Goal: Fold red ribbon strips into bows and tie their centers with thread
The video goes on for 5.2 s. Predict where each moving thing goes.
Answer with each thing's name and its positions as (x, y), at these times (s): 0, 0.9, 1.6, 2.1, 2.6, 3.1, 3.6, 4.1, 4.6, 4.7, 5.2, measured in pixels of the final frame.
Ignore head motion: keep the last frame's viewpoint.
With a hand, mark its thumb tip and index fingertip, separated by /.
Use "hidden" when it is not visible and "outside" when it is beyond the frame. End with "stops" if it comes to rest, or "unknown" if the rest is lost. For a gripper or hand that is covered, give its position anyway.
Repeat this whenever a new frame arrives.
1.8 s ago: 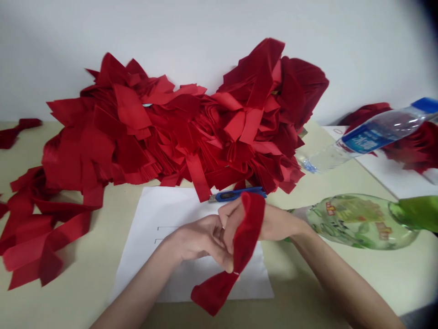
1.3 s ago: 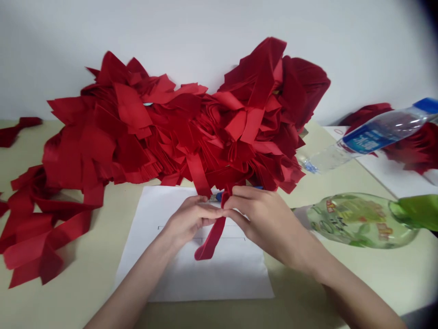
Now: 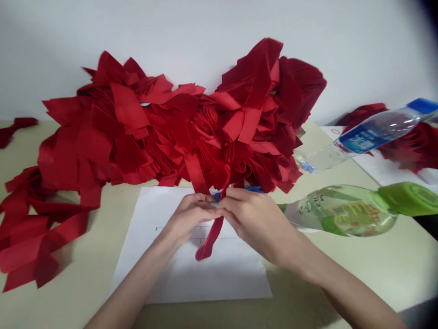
red ribbon bow: (220, 216) (218, 202) (213, 204) (213, 202) (214, 200) (211, 202) (203, 201) (199, 200) (194, 199) (202, 194) (207, 201)
green bottle wound with white thread: (349, 210) (345, 208) (341, 204) (338, 202) (337, 200) (335, 201) (323, 193) (322, 188) stops
left hand: (223, 212)/(216, 205) (218, 201)/(215, 201) (214, 204)/(220, 201) (215, 203)/(219, 198) (214, 199)/(215, 190) (217, 204)/(214, 200) (206, 200)/(206, 205) (204, 197)/(206, 199) (204, 194)/(202, 199) (206, 191)/(206, 196) (210, 197)/(210, 205)
right hand: (228, 208)/(225, 215) (219, 197)/(216, 195) (215, 204)/(215, 199) (221, 196)/(221, 201) (214, 196)/(217, 198) (211, 201)/(214, 203) (221, 201)/(215, 192) (226, 197)/(217, 200) (233, 186)/(221, 187) (231, 185)/(221, 182) (213, 203)/(215, 195)

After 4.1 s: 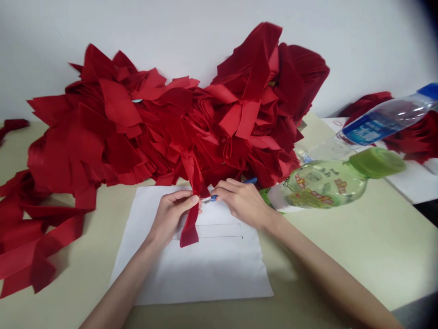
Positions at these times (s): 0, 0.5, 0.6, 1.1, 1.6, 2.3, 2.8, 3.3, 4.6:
red ribbon bow: (196, 199) (191, 199) (199, 194) (203, 200) (207, 202) (209, 202) (208, 202) (216, 213) (206, 205)
blue utility knife: (230, 190) (237, 185) (233, 182) (241, 187) stops
left hand: (201, 196)/(203, 197) (201, 193)/(200, 198) (203, 189)/(203, 195) (206, 196)/(208, 205) (209, 206)/(210, 202) (210, 202)/(212, 196) (207, 197)/(210, 198) (210, 201)/(212, 199) (204, 198)/(203, 180)
right hand: (225, 194)/(215, 198) (231, 184)/(218, 185) (229, 182)/(218, 180) (209, 203)/(211, 194) (216, 199)/(217, 207) (216, 197)/(217, 206) (214, 198)/(216, 207) (219, 197)/(217, 205) (208, 195)/(212, 202)

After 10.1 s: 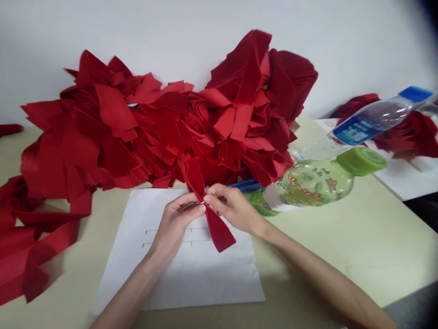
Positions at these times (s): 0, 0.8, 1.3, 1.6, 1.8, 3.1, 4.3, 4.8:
red ribbon bow: (204, 203) (203, 204) (191, 198) (195, 193) (198, 192) (198, 197) (202, 202) (204, 203)
left hand: (206, 204)/(208, 196) (206, 209)/(207, 196) (189, 192)/(188, 187) (192, 195)/(187, 182) (166, 179)/(173, 176) (167, 202)/(166, 197) (200, 200)/(200, 204) (203, 204)/(202, 210)
right hand: (205, 196)/(210, 204) (203, 201)/(207, 203) (196, 210)/(198, 205) (203, 203)/(204, 198) (209, 202)/(209, 196) (221, 191)/(222, 184) (200, 210)/(205, 209) (208, 199)/(207, 203)

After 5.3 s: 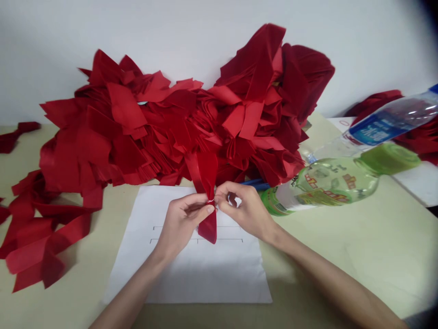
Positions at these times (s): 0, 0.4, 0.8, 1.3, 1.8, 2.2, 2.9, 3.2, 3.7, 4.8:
red ribbon bow: (211, 201) (212, 201) (208, 201) (202, 208) (191, 224) (192, 226) (195, 229) (199, 230) (197, 235) (199, 242)
left hand: (215, 208)/(212, 210) (217, 205)/(222, 200) (212, 205)/(219, 201) (185, 218)/(181, 219) (163, 219)/(166, 207) (159, 219)/(158, 218) (162, 221)/(165, 219) (162, 232)/(166, 217) (167, 234)/(165, 220) (192, 241)/(198, 241)
right hand: (220, 199)/(219, 203) (220, 198)/(219, 202) (214, 200)/(216, 196) (219, 192)/(219, 190) (215, 215)/(218, 218) (215, 225)/(220, 227) (221, 225)/(227, 229) (223, 223)/(225, 223) (221, 235)/(220, 225) (203, 240)/(202, 241)

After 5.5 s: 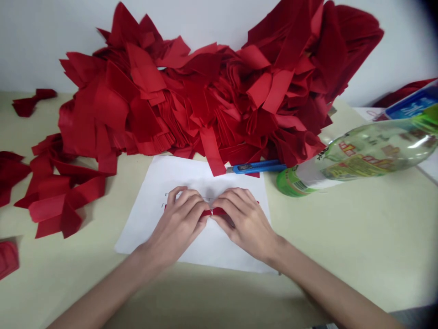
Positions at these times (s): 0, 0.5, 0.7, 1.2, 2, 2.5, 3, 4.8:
red ribbon bow: (211, 212) (212, 206) (219, 202) (216, 202) (216, 201) (219, 201) (216, 202) hidden
left hand: (206, 211)/(211, 213) (170, 191)/(170, 189) (176, 197)/(173, 200) (181, 203)/(172, 206) (175, 198)/(171, 206) (176, 202)/(172, 207) (173, 202)/(170, 210) (46, 179)/(46, 179)
right hand: (216, 212)/(214, 210) (216, 209)/(214, 206) (222, 203)/(219, 201) (246, 183)/(243, 176) (252, 194)/(256, 189) (254, 195)/(258, 189) (255, 194)/(256, 189) unknown

